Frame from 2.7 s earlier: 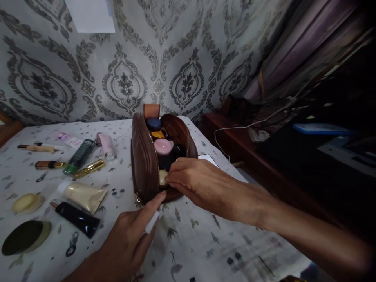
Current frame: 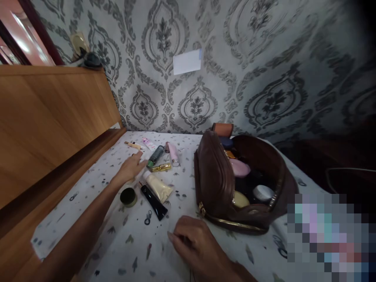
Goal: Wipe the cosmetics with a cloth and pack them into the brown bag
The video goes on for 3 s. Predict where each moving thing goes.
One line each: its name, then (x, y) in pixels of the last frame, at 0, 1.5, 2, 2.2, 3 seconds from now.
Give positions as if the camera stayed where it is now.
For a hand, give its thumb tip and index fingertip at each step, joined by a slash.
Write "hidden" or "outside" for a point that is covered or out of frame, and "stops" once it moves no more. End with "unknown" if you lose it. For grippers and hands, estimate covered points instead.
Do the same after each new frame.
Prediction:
white cloth: hidden hidden (145, 145) (152, 149) (184, 196)
green bottle: (156, 156) hidden (163, 153) (170, 166) (196, 223)
right hand: (172, 233)/(184, 251) (176, 232)/(189, 245) (178, 229)/(188, 242) (182, 225)/(178, 216) (178, 247)/(182, 222)

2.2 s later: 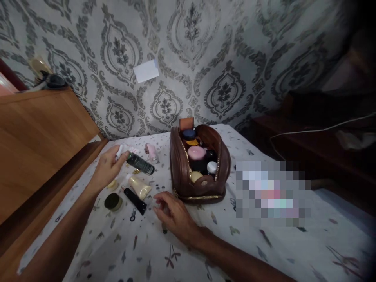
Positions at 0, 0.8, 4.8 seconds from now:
white cloth: (120, 152) (145, 182) (196, 244)
green bottle: (139, 163) (159, 201) hidden
left hand: (128, 151)/(119, 159) (156, 177)/(152, 178) (199, 247)/(199, 216)
right hand: (157, 209)/(154, 203) (150, 224)/(155, 206) (184, 240)/(181, 239)

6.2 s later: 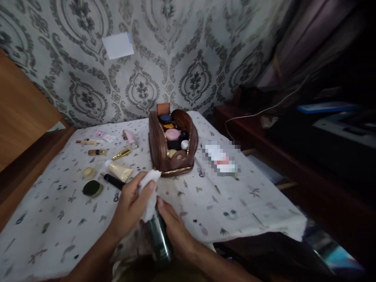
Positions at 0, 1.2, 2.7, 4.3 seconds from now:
white cloth: (149, 194) (136, 203) (156, 193) (169, 155)
green bottle: (157, 233) (149, 199) (208, 153) (164, 118)
left hand: (152, 183)/(155, 179) (152, 196)/(144, 186) (163, 195)/(165, 181) (157, 149)/(169, 142)
right hand: (158, 195)/(144, 207) (161, 203)/(150, 196) (234, 123)/(226, 123) (163, 121)/(158, 117)

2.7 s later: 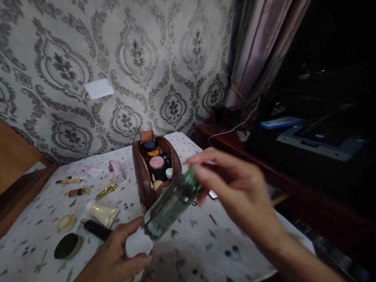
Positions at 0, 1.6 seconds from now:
white cloth: (138, 245) (150, 191)
green bottle: (172, 204) (146, 148)
left hand: (145, 247)/(148, 224) (138, 185)/(151, 174)
right hand: (191, 169)/(185, 166) (146, 151)/(140, 148)

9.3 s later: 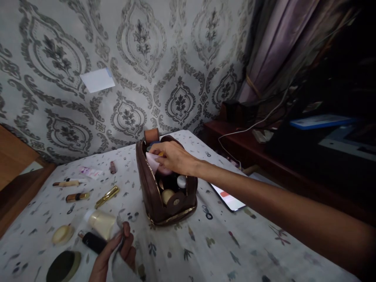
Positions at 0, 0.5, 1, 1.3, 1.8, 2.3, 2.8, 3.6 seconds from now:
white cloth: (119, 259) (119, 257) (119, 258) (120, 256) (115, 271) (81, 259) (108, 268) (108, 246)
black tube: (94, 242) (94, 242) (94, 242) (94, 242) (94, 242) (92, 241) (89, 240) (120, 246)
left hand: (123, 231)/(121, 237) (122, 231)/(119, 236) (123, 230)/(120, 235) (121, 229)/(120, 234) (117, 226)/(119, 227) (79, 229)/(83, 228) (100, 281)/(118, 250) (114, 239)/(118, 229)
right hand: (158, 158)/(149, 157) (158, 153)/(156, 155) (156, 152)/(156, 152) (156, 150)/(157, 153) (134, 199)/(140, 213) (118, 242)/(124, 256) (126, 254)/(122, 263) (119, 275)/(124, 266)

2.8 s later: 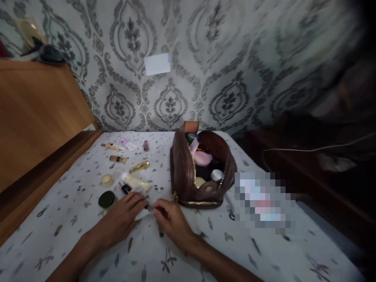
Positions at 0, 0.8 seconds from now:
white cloth: (142, 213) (151, 197)
black tube: (128, 190) (149, 204)
left hand: (135, 218)/(151, 205) (156, 194)/(158, 190)
right hand: (156, 211)/(152, 215) (150, 221)/(154, 217)

